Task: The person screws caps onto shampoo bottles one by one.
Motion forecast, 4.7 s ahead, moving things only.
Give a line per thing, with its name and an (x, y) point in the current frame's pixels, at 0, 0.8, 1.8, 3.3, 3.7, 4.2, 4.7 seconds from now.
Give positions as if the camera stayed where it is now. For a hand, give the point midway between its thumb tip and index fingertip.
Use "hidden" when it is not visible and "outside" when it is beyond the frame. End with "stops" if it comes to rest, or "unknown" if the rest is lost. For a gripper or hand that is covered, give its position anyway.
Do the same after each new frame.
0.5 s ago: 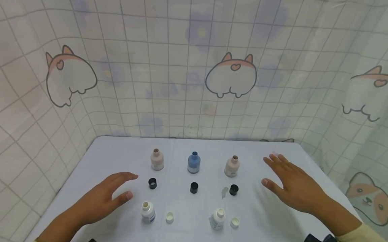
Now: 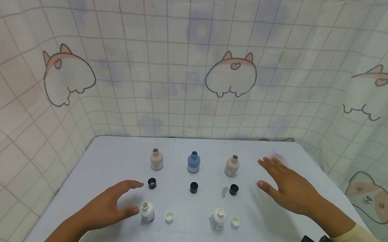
left hand: (142, 194) (147, 204) (151, 208) stops
right hand: (256, 171) (251, 170) (244, 171) (224, 177) (218, 179) (211, 182) (204, 184)

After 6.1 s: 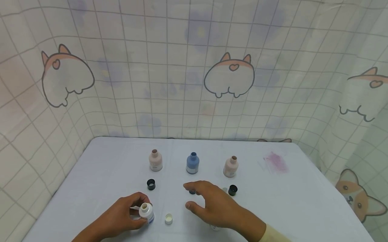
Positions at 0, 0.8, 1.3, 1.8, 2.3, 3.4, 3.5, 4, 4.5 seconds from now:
right hand: (185, 193) (177, 199) (173, 204) (168, 210) stops

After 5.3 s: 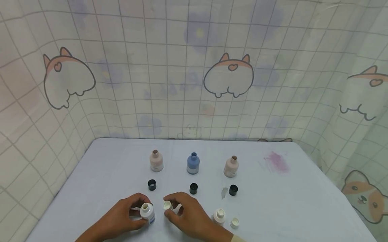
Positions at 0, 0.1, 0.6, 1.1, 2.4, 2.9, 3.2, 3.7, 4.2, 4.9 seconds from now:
small white bottle: (147, 213) (147, 213) (149, 212) (152, 210) stops
white screw cap: (167, 205) (167, 204) (167, 200) (169, 198) (160, 200) (156, 200) (154, 201) stops
left hand: (151, 210) (151, 210) (152, 208) (154, 206) stops
right hand: (165, 202) (165, 200) (168, 196) (168, 195) (158, 196) (156, 196) (153, 198) stops

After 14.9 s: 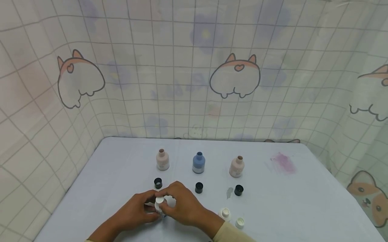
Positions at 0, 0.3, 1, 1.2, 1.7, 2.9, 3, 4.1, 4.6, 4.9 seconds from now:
small white bottle: (161, 208) (161, 208) (161, 206) (158, 203) (152, 197) (139, 182) (138, 182) (133, 174) (131, 171) (129, 171)
white screw cap: (159, 200) (159, 200) (159, 196) (156, 193) (150, 187) (136, 174) (135, 173) (130, 165) (128, 163) (126, 162)
left hand: (164, 204) (164, 204) (162, 201) (159, 198) (154, 193) (142, 180) (140, 179) (135, 172) (132, 169) (131, 168)
right hand: (159, 196) (159, 196) (168, 193) (170, 194) (173, 196) stops

